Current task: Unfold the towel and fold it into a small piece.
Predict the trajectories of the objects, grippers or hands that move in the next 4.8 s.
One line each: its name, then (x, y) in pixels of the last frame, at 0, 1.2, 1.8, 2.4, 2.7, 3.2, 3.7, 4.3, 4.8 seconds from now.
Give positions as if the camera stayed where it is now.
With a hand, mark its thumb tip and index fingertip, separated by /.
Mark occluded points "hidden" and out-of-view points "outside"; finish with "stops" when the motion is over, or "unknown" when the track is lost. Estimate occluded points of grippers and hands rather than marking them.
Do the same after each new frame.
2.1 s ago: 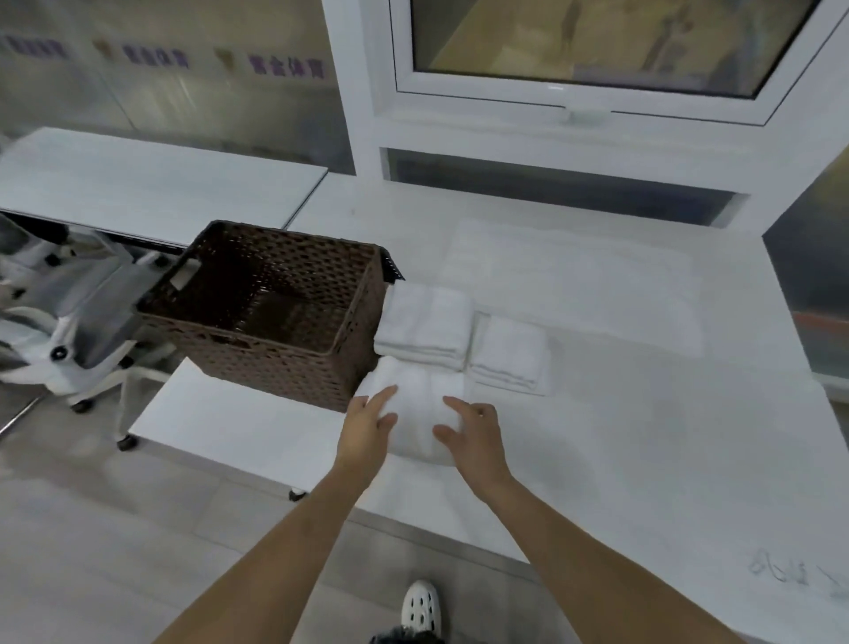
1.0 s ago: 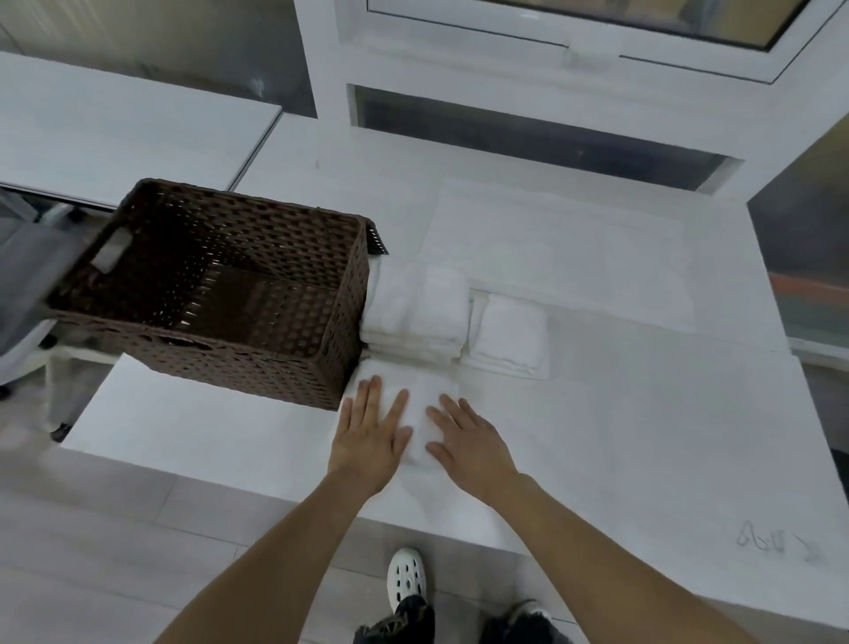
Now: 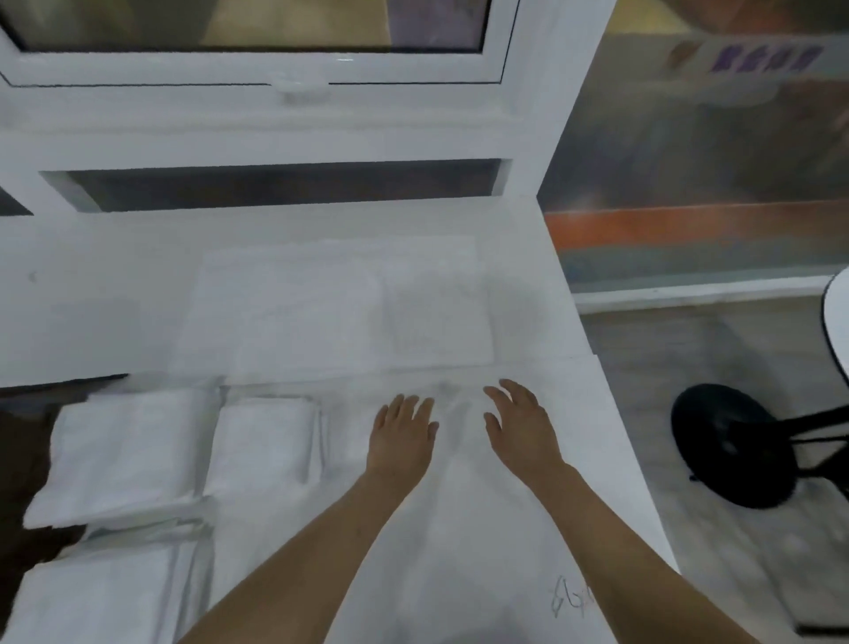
white towel: (334, 308) (348, 303) (414, 285) (459, 404) (486, 366) (522, 251) (492, 552) outside (534, 570)
left hand: (432, 420)/(428, 395) (464, 307)/(466, 305) (448, 119)/(461, 130) (301, 2)/(311, 57) (316, 13)/(330, 25) outside (369, 611)/(390, 630) outside (404, 541)/(417, 553)
right hand: (490, 418)/(491, 392) (508, 386)/(516, 355) (461, 296)/(497, 261) (611, 230)/(605, 225) (625, 158)/(609, 164) outside/(806, 76) (638, 600)/(614, 587) outside (663, 515)/(662, 527)

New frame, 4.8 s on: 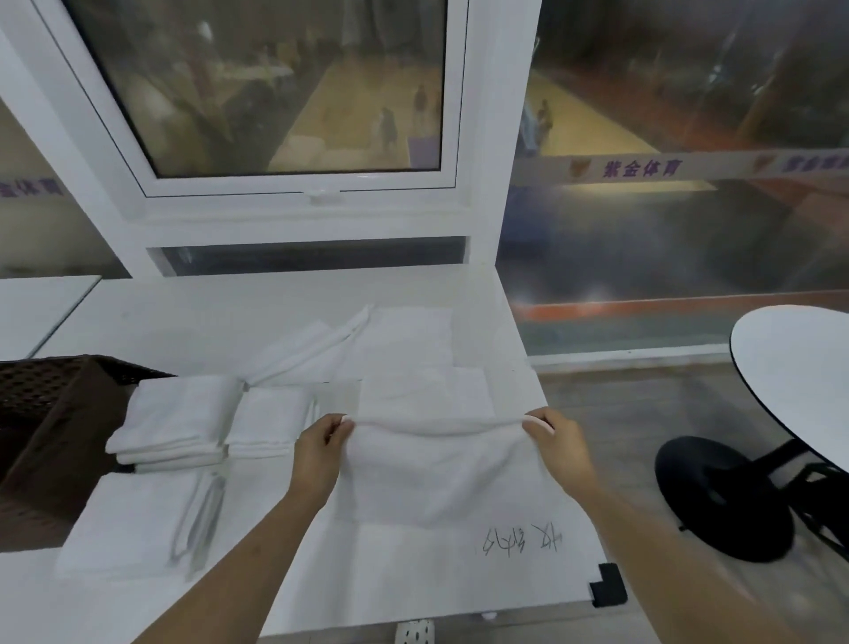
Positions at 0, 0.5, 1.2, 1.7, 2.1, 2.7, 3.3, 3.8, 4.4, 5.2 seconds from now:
white towel: (438, 458) (428, 412) (426, 427) (429, 434) (427, 426) (431, 449) (426, 442) (424, 453) (431, 460) (442, 435)
left hand: (348, 423)/(356, 429) (355, 361)/(360, 370) (368, 390)/(371, 387) (374, 505)/(377, 486) (364, 468)/(365, 470) (370, 442)/(372, 446) (369, 413)/(371, 416) (370, 417)/(369, 419) (381, 444)/(379, 432) (427, 388)/(434, 383)
right hand: (527, 423)/(525, 429) (490, 361)/(485, 361) (469, 401)/(466, 389) (480, 496)/(475, 476) (485, 467)/(484, 469) (494, 451)/(487, 445) (483, 417)/(487, 420) (477, 419)/(482, 414) (451, 447)/(449, 427) (461, 391)/(464, 394)

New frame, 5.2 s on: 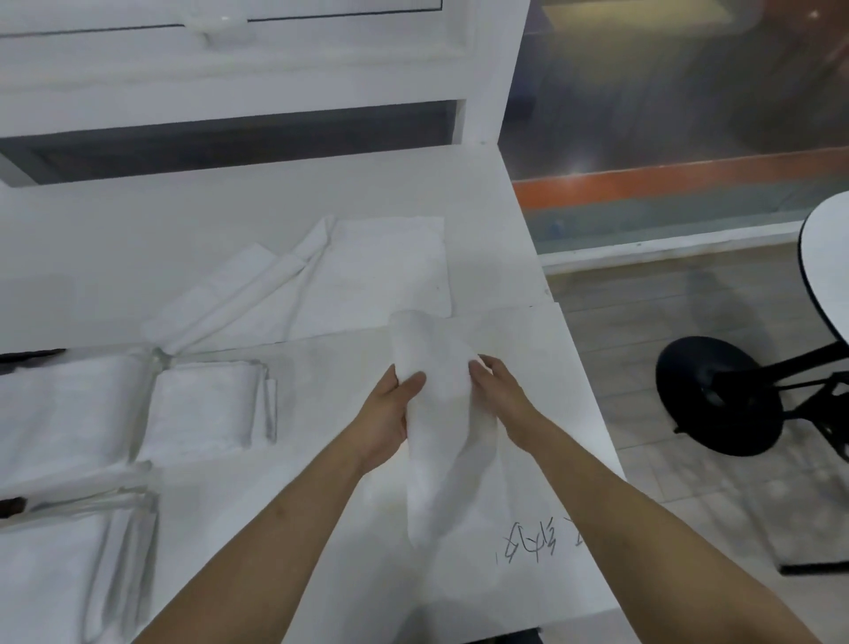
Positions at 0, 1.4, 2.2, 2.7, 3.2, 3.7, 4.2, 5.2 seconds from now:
white towel: (447, 425) (428, 411) (434, 409) (390, 493) (308, 568) (229, 537) (212, 535) (212, 535)
left hand: (424, 374)/(433, 361) (385, 405)/(372, 418) (451, 422)/(441, 387) (396, 520)/(387, 475) (278, 643)/(267, 593) (202, 600)/(196, 555) (235, 571)/(230, 526) (433, 313)/(427, 301)
right hand: (472, 362)/(473, 359) (468, 406)/(481, 415) (472, 405)/(486, 378) (427, 504)/(423, 465) (349, 582)/(343, 537) (263, 550)/(262, 507) (292, 533)/(298, 496) (472, 370)/(470, 333)

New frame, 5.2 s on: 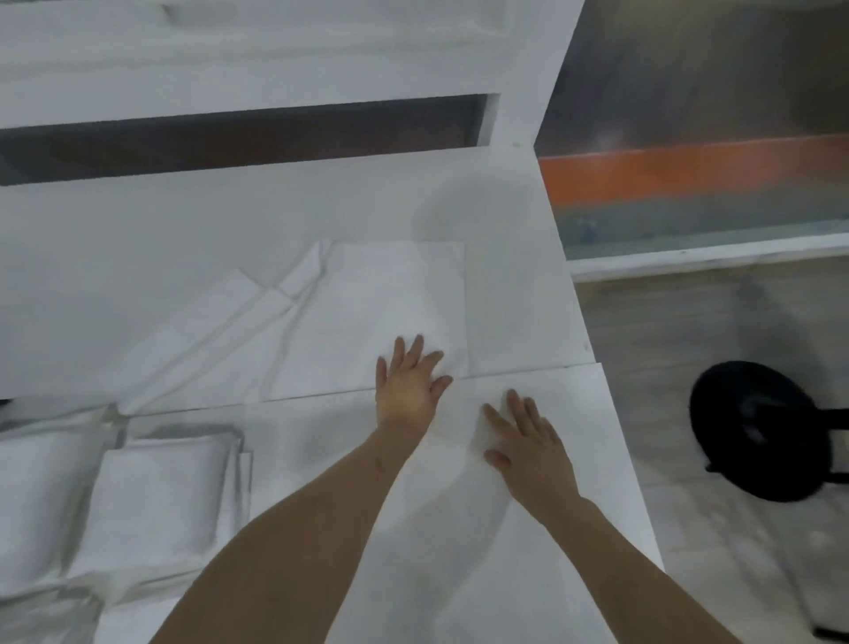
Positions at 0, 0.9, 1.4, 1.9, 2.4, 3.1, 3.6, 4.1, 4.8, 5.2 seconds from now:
white towel: (312, 325) (346, 425) outside outside (394, 622) (388, 507) (381, 515) (384, 507) outside (397, 620)
left hand: (445, 375)/(439, 355) (468, 577)/(481, 567) outside outside (261, 583)/(273, 588) (274, 426)/(285, 427) (331, 530)/(338, 513) outside/(333, 620) outside (308, 560)/(318, 555)
right hand: (490, 448)/(491, 402) (550, 527)/(550, 514) outside outside (500, 540)/(498, 548) (443, 385)/(441, 374) (453, 524)/(447, 505) (482, 595)/(476, 574) outside (495, 569)/(498, 568)

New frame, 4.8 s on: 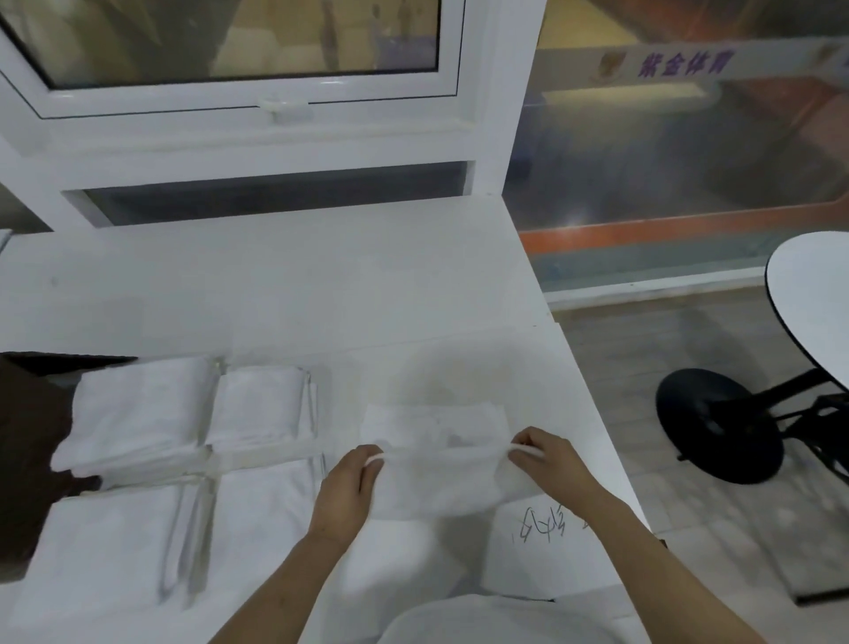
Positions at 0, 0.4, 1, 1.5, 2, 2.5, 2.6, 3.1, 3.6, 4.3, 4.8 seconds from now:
white towel: (440, 462) (432, 451) (428, 431) (418, 428) (435, 442) (442, 433) (440, 426) (445, 339) (450, 443) (448, 416) (448, 415)
left hand: (377, 457)/(384, 461) (371, 417)/(376, 420) (381, 381)/(379, 383) (378, 395)/(378, 383) (404, 431)/(396, 409) (423, 401)/(425, 401) (430, 393)/(435, 385) (411, 332)/(417, 334) (411, 482)/(422, 464) (408, 414)/(403, 423) (445, 423)/(438, 396)
right hand: (513, 452)/(515, 457) (493, 417)/(495, 417) (486, 399)/(491, 400) (456, 410)/(446, 393) (471, 429)/(463, 418) (459, 407)/(467, 394) (462, 390)/(467, 379) (484, 339)/(485, 314) (488, 461)/(482, 452) (484, 414)/(497, 428) (464, 421)/(461, 394)

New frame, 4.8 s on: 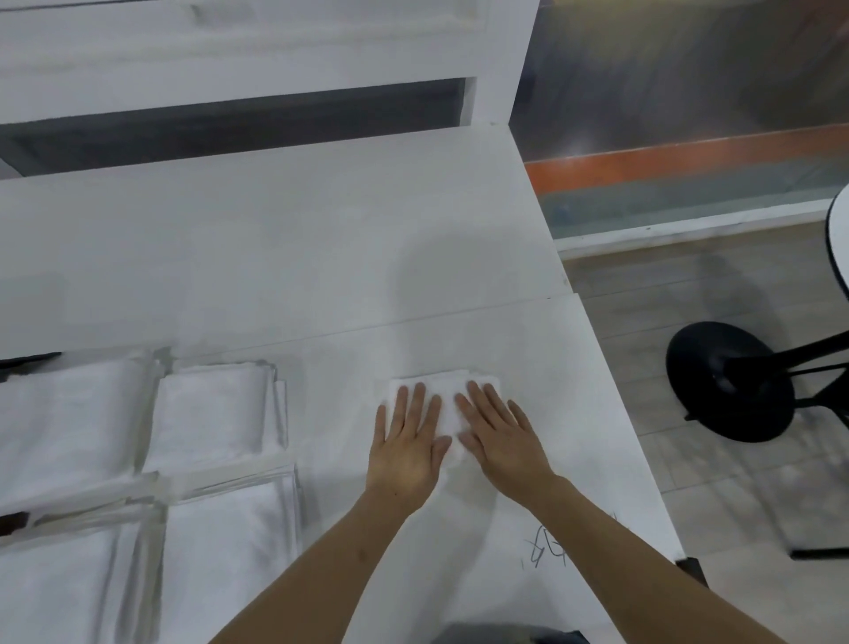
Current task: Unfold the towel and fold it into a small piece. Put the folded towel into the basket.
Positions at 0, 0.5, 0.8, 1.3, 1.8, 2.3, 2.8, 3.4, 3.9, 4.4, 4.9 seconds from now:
white towel: (444, 418) (445, 414) (443, 443) (346, 562) (211, 594) (231, 559) stops
larger stack of folded white towels: (66, 429) (66, 429) (66, 429) (66, 429) (66, 429) (66, 429) (66, 429) (66, 429) (64, 436) (129, 405) (148, 400)
smaller stack of folded white towels: (215, 417) (215, 417) (215, 417) (215, 417) (215, 417) (215, 417) (215, 417) (215, 417) (205, 421) (266, 392) (230, 387)
left hand: (441, 433)/(432, 396) (432, 430)/(410, 394) (421, 466)/(405, 430) (304, 602)/(285, 552) outside/(135, 599) (207, 612)/(198, 550) (156, 605)/(159, 551) outside/(3, 561) (40, 479)/(45, 435) (116, 436)/(123, 397) (86, 405)/(50, 403)
right hand: (464, 430)/(461, 394) (470, 426)/(475, 389) (471, 458)/(475, 423) (385, 577)/(384, 526) (246, 619)/(247, 563) (256, 591)/(268, 530) (244, 591)/(258, 540) (109, 576)/(126, 532) (145, 477)/(147, 422) (230, 435)/(229, 392) (125, 377)/(196, 368)

